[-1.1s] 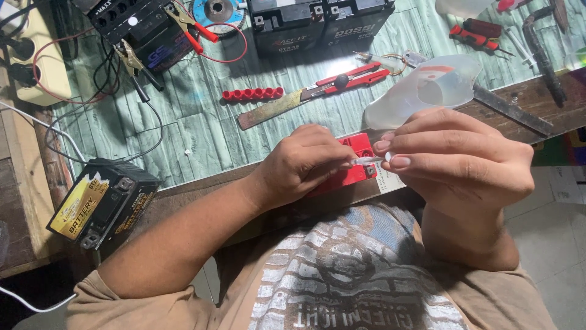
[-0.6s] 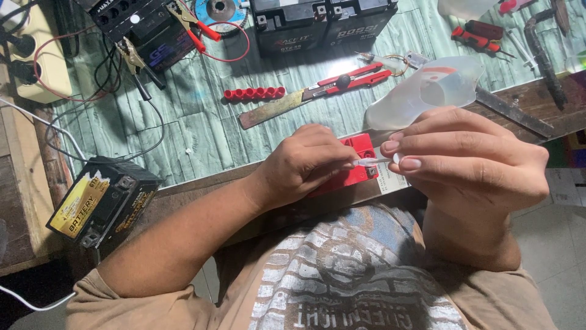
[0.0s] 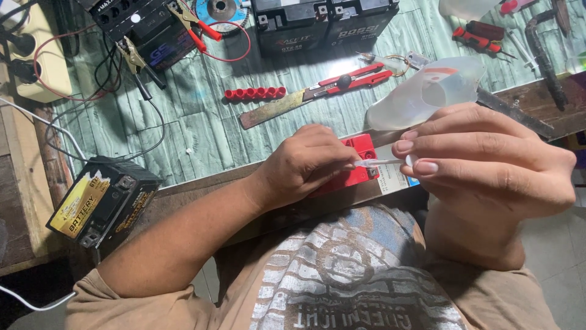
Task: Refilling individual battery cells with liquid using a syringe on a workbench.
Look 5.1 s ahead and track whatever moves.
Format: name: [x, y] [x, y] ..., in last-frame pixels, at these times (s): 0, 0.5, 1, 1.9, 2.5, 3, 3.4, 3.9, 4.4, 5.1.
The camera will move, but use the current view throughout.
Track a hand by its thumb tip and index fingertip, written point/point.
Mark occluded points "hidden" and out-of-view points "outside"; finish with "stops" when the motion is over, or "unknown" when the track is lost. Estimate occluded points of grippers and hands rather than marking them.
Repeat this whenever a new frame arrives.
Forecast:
thin clear syringe with white plunger: [382, 162] [383, 162] [381, 158] [518, 137] [545, 91] [541, 94] [524, 93] [526, 93] [418, 158] [368, 159]
left hand: [350, 169]/[358, 159] [351, 167]/[360, 158] [349, 165]/[358, 155] [348, 198]/[349, 121] [346, 193]/[351, 121] [346, 189]/[350, 126] [346, 188]/[350, 127] [343, 184]/[350, 127] [325, 148]/[349, 132] [323, 149]/[349, 138]
right hand: [409, 174]/[414, 165] [391, 174]/[415, 151] [366, 175]/[417, 143] [501, 133]/[529, 132] [537, 82]/[543, 88] [536, 91]/outside [538, 92]/outside [561, 90]/[577, 93] [438, 160]/[462, 150] [380, 168]/[385, 152]

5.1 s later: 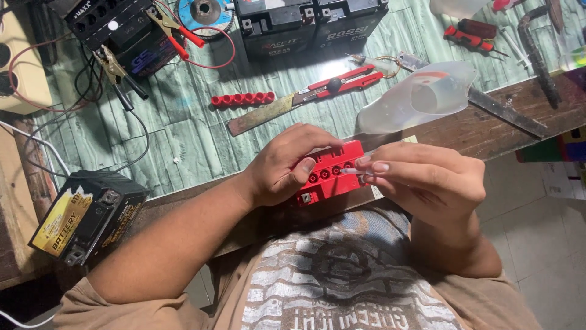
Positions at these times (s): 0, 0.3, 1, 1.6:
thin clear syringe with white plunger: [357, 171] [347, 171] [345, 167] [349, 168]
left hand: [312, 160]/[340, 146] [330, 160]/[339, 151] [337, 178]/[348, 165] [336, 178]/[348, 167]
right hand: [370, 179]/[374, 163] [356, 178]/[360, 164] [351, 182]/[349, 165] [352, 184]/[355, 172]

